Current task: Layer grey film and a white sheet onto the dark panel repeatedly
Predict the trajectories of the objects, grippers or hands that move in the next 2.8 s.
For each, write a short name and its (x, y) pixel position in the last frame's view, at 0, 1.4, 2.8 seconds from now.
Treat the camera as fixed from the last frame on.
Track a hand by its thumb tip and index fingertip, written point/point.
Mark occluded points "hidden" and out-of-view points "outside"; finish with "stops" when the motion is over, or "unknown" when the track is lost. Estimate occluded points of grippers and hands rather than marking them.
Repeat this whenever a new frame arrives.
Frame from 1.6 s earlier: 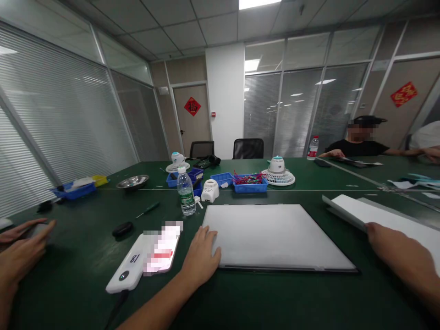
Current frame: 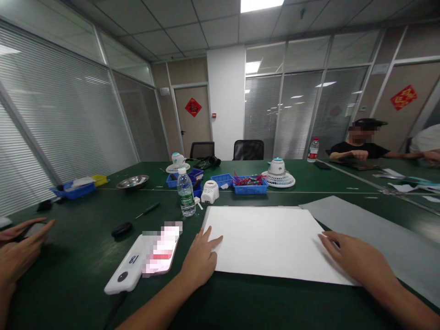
translucent grey film: (385, 237) (336, 248) (267, 239)
left hand: (213, 254)/(222, 237) (224, 244)/(214, 231) (238, 275)/(224, 237)
right hand: (321, 237)/(323, 236) (297, 259)/(294, 258) (331, 232)/(321, 228)

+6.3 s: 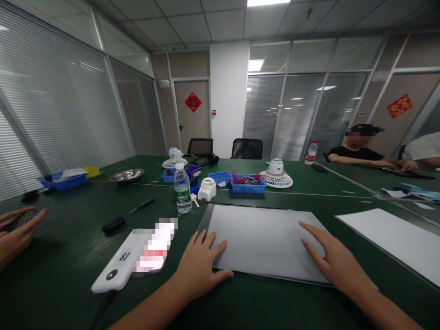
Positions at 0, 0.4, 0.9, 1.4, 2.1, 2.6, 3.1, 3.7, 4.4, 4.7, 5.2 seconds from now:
white sheet: (402, 240) (402, 240) (402, 246) (403, 253) (272, 240) (262, 237) stops
translucent grey film: (274, 240) (263, 238) (264, 238) (264, 238) hidden hidden hidden hidden hidden hidden hidden
translucent grey film: hidden hidden hidden (435, 250) (435, 250) (435, 250) (384, 251) (341, 251) (281, 241) (266, 237) (263, 236)
left hand: (234, 276)/(229, 242) (228, 261)/(216, 236) (226, 255)/(216, 236) (225, 258)/(215, 237) (221, 252)/(213, 232) (213, 245)/(212, 235) (226, 261)/(217, 235) (229, 270)/(218, 238) (231, 272)/(222, 235) (229, 272)/(219, 240) (207, 236)/(193, 222)
right hand: (306, 246)/(303, 226) (326, 238)/(321, 234) unknown

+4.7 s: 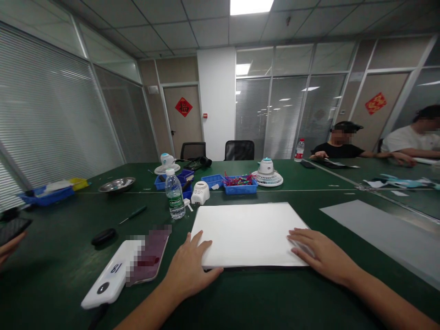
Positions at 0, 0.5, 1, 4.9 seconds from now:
white sheet: (253, 234) (253, 234) (253, 234) outside
left hand: (221, 271)/(211, 242) (199, 239)/(185, 226) (207, 248)/(198, 230) (212, 285)/(236, 273)
right hand: (295, 252)/(287, 237) (312, 228)/(307, 224) (347, 229)/(350, 229) (409, 264)/(396, 251)

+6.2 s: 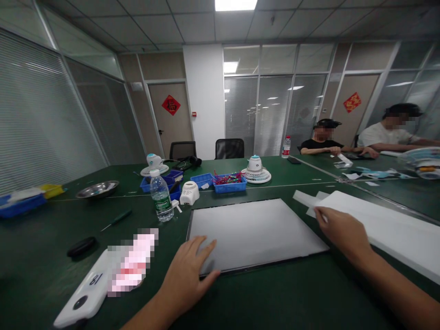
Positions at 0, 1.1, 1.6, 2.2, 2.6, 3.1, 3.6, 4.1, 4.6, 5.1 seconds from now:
white sheet: (388, 229) (388, 229) (388, 229) (393, 233) (304, 235) (263, 232) (252, 230) (247, 231) stops
translucent grey film: (357, 229) (255, 229) (250, 231) (248, 231) (248, 231) (248, 231) hidden hidden hidden hidden
translucent grey film: hidden hidden hidden hidden (384, 228) (384, 228) (384, 228) (384, 228) (386, 233) (294, 217)
left hand: (215, 271)/(216, 241) (212, 268)/(200, 233) (212, 270)/(206, 241) (212, 271)/(205, 244) (211, 274)/(204, 245) (211, 278)/(203, 243) (210, 264)/(202, 239) (210, 270)/(203, 244) (210, 273)/(204, 246) (210, 273)/(203, 246)
right hand: (313, 215)/(314, 213) (294, 229)/(299, 221) (299, 223)/(296, 212) (339, 212)/(338, 206) (270, 254)/(261, 242) (296, 225)/(293, 225) (294, 225)/(292, 219) (303, 221)/(302, 212) (324, 214)/(326, 219) (297, 223)/(297, 221)

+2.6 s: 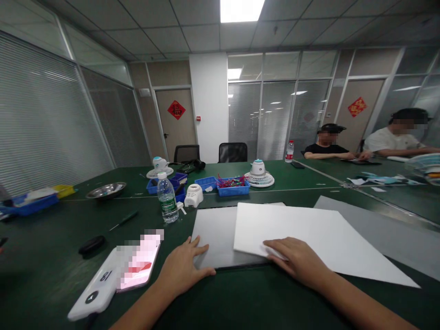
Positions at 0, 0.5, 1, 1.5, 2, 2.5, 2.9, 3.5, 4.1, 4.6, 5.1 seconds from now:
white sheet: (306, 237) (267, 234) (255, 232) (250, 233) stops
translucent grey film: (388, 231) (388, 231) (388, 231) (388, 231) (388, 237) (296, 220) (269, 220) (251, 225) (251, 225) (252, 231) (251, 232)
left hand: (216, 274)/(208, 246) (216, 278)/(207, 244) (215, 264)/(207, 240) (215, 270)/(208, 245) (215, 273)/(209, 247) (215, 273)/(208, 247) (214, 282)/(207, 236) (214, 273)/(208, 241) (212, 259)/(210, 247) (208, 254)/(212, 248) (213, 268)/(211, 249)
right hand: (274, 256)/(264, 245) (299, 229)/(297, 228) (297, 228)/(295, 223) (306, 225)/(305, 216) (328, 219)/(329, 224) (300, 227)/(300, 224) (281, 240)/(276, 229) (279, 261)/(269, 241) (286, 237)/(285, 224) (313, 215)/(309, 222) (306, 225)/(309, 229)

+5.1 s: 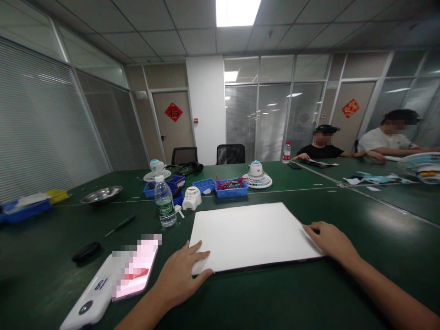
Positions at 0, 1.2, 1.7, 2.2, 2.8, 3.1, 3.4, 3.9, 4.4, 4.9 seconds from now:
dark glossy panel: (249, 237) (277, 248) (378, 298) (421, 299) (336, 275) (258, 257) (248, 243) stops
white sheet: (249, 236) (284, 246) (405, 293) outside outside (380, 228) (380, 228) (380, 228) (390, 231) (345, 236)
translucent grey film: hidden hidden hidden hidden (371, 242) (363, 237) (326, 242) (256, 237) (250, 240) (250, 240)
translucent grey film: (249, 235) (293, 245) (419, 294) outside outside (376, 229) stops
left hand: (212, 272)/(209, 252) (210, 272)/(219, 262) (282, 279)/(290, 273) (320, 265)/(339, 261) (257, 269)/(274, 262) (198, 285)/(224, 273) (209, 296)/(229, 279) (207, 271)/(208, 246) (214, 283)/(212, 248) (217, 285)/(212, 250)
right hand: (304, 225)/(307, 229) (352, 255)/(341, 237) unknown

